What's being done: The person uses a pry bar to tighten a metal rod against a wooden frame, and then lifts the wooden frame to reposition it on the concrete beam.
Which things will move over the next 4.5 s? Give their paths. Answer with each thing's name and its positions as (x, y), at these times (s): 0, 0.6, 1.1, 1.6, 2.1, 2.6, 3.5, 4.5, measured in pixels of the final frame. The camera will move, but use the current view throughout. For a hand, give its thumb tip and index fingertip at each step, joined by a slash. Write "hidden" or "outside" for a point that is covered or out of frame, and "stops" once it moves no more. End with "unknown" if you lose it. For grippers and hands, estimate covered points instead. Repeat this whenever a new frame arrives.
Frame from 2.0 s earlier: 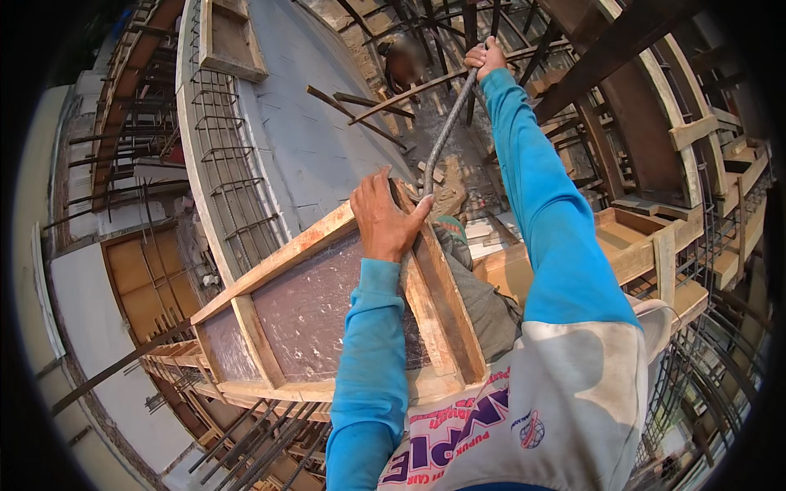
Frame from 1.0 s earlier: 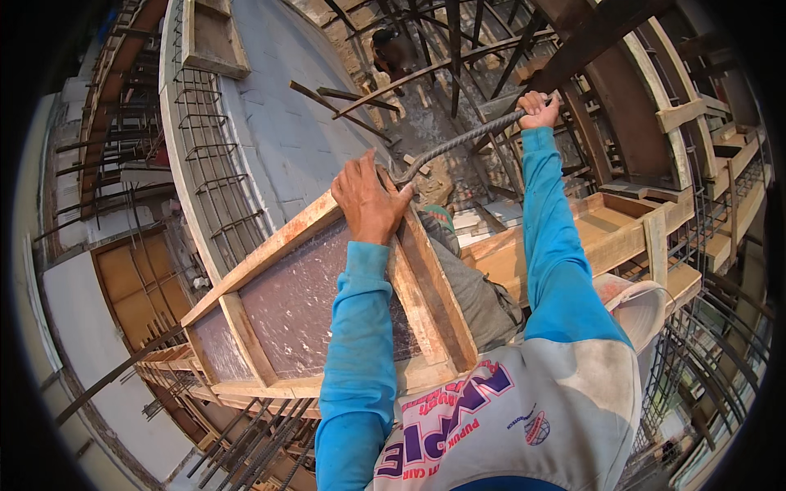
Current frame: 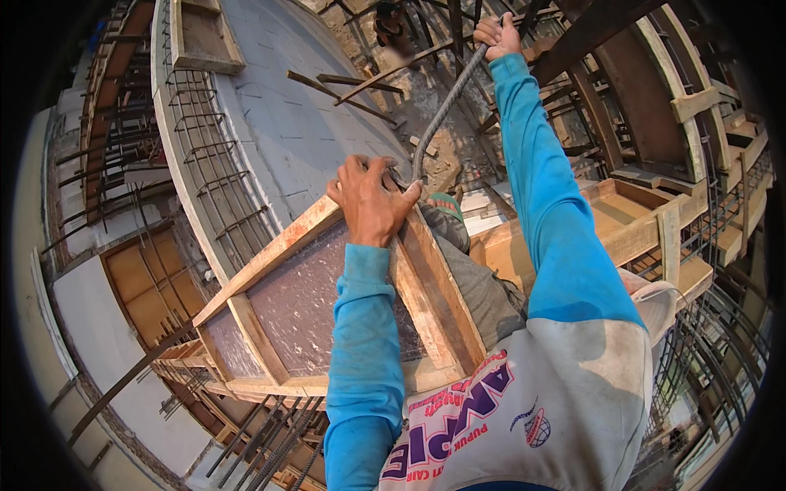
ribbed steel pry bar: (451, 97) (433, 98) (438, 98) (477, 127) (491, 165) (485, 132) (494, 164) (485, 168)
left hand: (419, 190)/(392, 167) (414, 189)/(380, 165) (414, 180)/(381, 156) (425, 188)/(378, 149) (434, 186)/(390, 155) (432, 189)/(390, 162) (435, 187)/(394, 161) (412, 174)/(392, 157)
right hand: (511, 11)/(499, 22) (484, 14)/(474, 24) (499, 20)/(487, 28) (565, 81)/(554, 85) (596, 170)/(589, 176) (577, 103)/(572, 115) (592, 171)/(586, 180) (574, 179)/(574, 182)

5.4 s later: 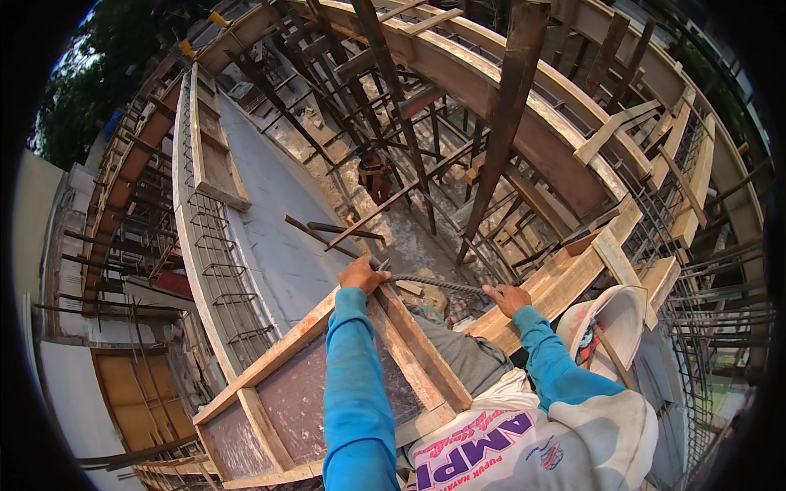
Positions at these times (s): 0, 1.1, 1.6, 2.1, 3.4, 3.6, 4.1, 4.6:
ribbed steel pry bar: (442, 285) (446, 253) (449, 275) (441, 310) (421, 332) (441, 317) (452, 299) (427, 290)
wood-framed plywood formwork panel: (307, 395) (306, 397) (308, 397) (304, 396) (328, 404) (328, 404) (327, 391) (314, 399)
left hand: (390, 274)/(379, 269) (385, 269)/(380, 263) (387, 268)/(382, 263) (393, 270)/(392, 263) (548, 338)/(558, 298) (452, 333)/(441, 302) (417, 343)/(390, 323) (353, 307)/(337, 291)
right hand: (487, 289)/(499, 294) (491, 245)/(514, 237) (499, 284)/(505, 274) (485, 340)/(493, 345) (482, 357)/(484, 350) (484, 344)/(488, 341) (488, 329)/(493, 330) (483, 303)/(490, 290)

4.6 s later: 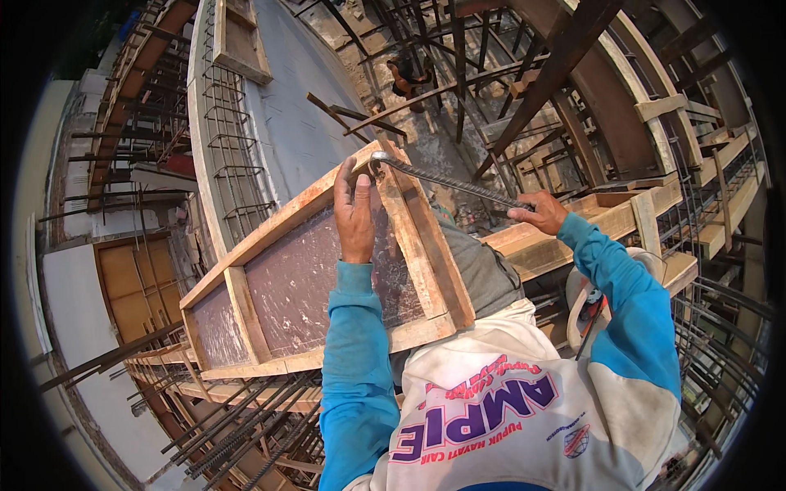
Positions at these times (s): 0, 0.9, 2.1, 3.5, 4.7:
ribbed steel pry bar: (452, 184) (450, 167) (455, 160) (475, 104) (468, 149)
left hand: (369, 179)/(353, 160) (401, 153)/(402, 151) (400, 167)/(374, 146) (382, 146)/(382, 137) (397, 146)/(392, 140)
right hand: (512, 214)/(519, 205) (502, 178)/(511, 168) (522, 157)/(520, 149) (540, 143)/(555, 141) (527, 135)/(519, 123)

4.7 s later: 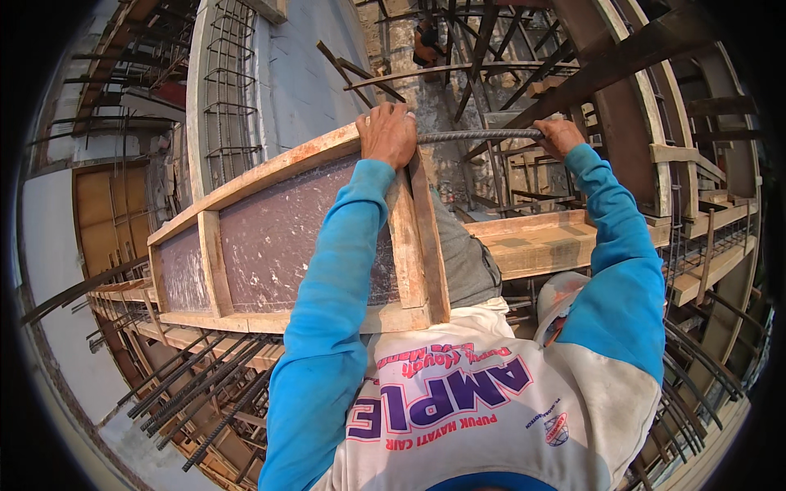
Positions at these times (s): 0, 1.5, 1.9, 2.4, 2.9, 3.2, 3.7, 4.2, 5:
ribbed steel pry bar: (476, 135) (478, 138) (497, 143) (517, 147) (516, 149) (513, 152) (503, 147) (472, 114) (499, 181)
wood-framed plywood formwork panel: (280, 239) (278, 243) (283, 231) (255, 232) (252, 237) (253, 241) (261, 249) (280, 235) (358, 220)
left hand: (409, 117)/(404, 108) (410, 124)/(409, 105) (423, 110)/(418, 111) (431, 107)/(425, 105) (427, 102)/(423, 101) (425, 103)/(423, 95) (417, 103)/(412, 95) (397, 104)/(390, 94) (475, 175)/(480, 163)
right hand: (540, 138)/(534, 124) (533, 144)/(530, 138) (558, 152)/(556, 143) (578, 160)/(592, 157) (586, 170)/(600, 167) (589, 178)/(605, 175) (579, 168)/(593, 162) (516, 180)/(523, 178) (539, 190)/(514, 183)

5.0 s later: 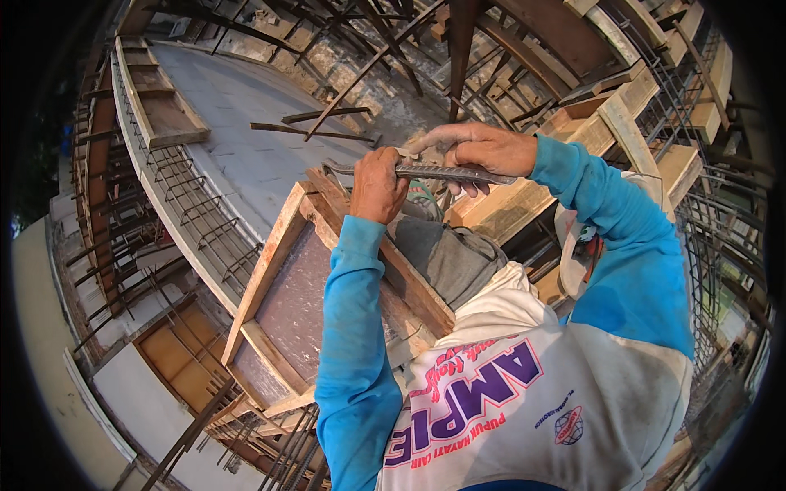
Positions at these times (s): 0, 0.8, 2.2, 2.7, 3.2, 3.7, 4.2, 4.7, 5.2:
ribbed steel pry bar: (420, 172) (321, 79) (398, 180) (432, 186) (434, 191) (424, 195) (426, 191) (426, 193) (416, 179)
wood-framed plywood formwork panel: (301, 304) (326, 299) (310, 313) (310, 313) (310, 317) (311, 305) stops
left hand: (405, 176)/(401, 163) (351, 192)/(298, 169) (426, 188)/(444, 181) (484, 245)/(476, 232) (374, 256)/(346, 242) (394, 256)/(349, 240) (394, 251)/(348, 239) unknown
right hand: (450, 160)/(425, 169) (295, 109)/(304, 98) (317, 130)/(330, 148) (446, 195)/(448, 189) (449, 199)/(452, 197) (442, 197)/(454, 203) (438, 197)/(444, 192) (434, 200)/(441, 194) (424, 182)/(428, 175)

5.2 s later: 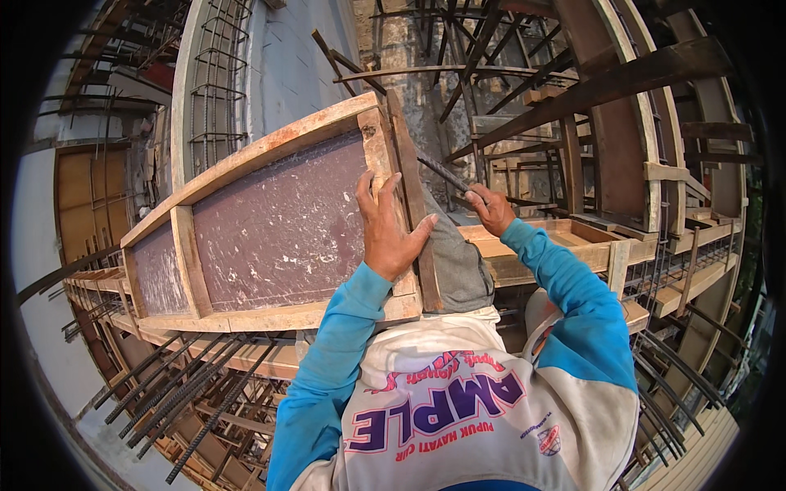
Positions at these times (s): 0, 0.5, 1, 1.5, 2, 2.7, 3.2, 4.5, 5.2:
ribbed steel pry bar: (462, 187) (447, 184) (467, 176) (489, 167) (455, 145) (464, 158) (504, 249) (488, 249) (486, 275)
wood-framed plywood formwork panel: (270, 227) (261, 230) (259, 241) (259, 238) (264, 230) (262, 230) (269, 232) (265, 242) (269, 238)
left hand: (433, 218)/(398, 175) (432, 215)/(396, 174) (436, 213)/(397, 173) (436, 212)/(403, 174) (428, 212)/(396, 175) (422, 212)/(394, 176) (410, 201)/(399, 174) (405, 272)/(400, 239) (444, 275)/(440, 239)
right hand: (469, 194)/(469, 191) (453, 190)/(454, 192) (479, 189)/(490, 194) (495, 178)/(509, 183) (462, 153)/(472, 155) (471, 165)/(478, 164) (520, 260)/(531, 262) (536, 206)/(526, 236) (531, 253)/(524, 275)

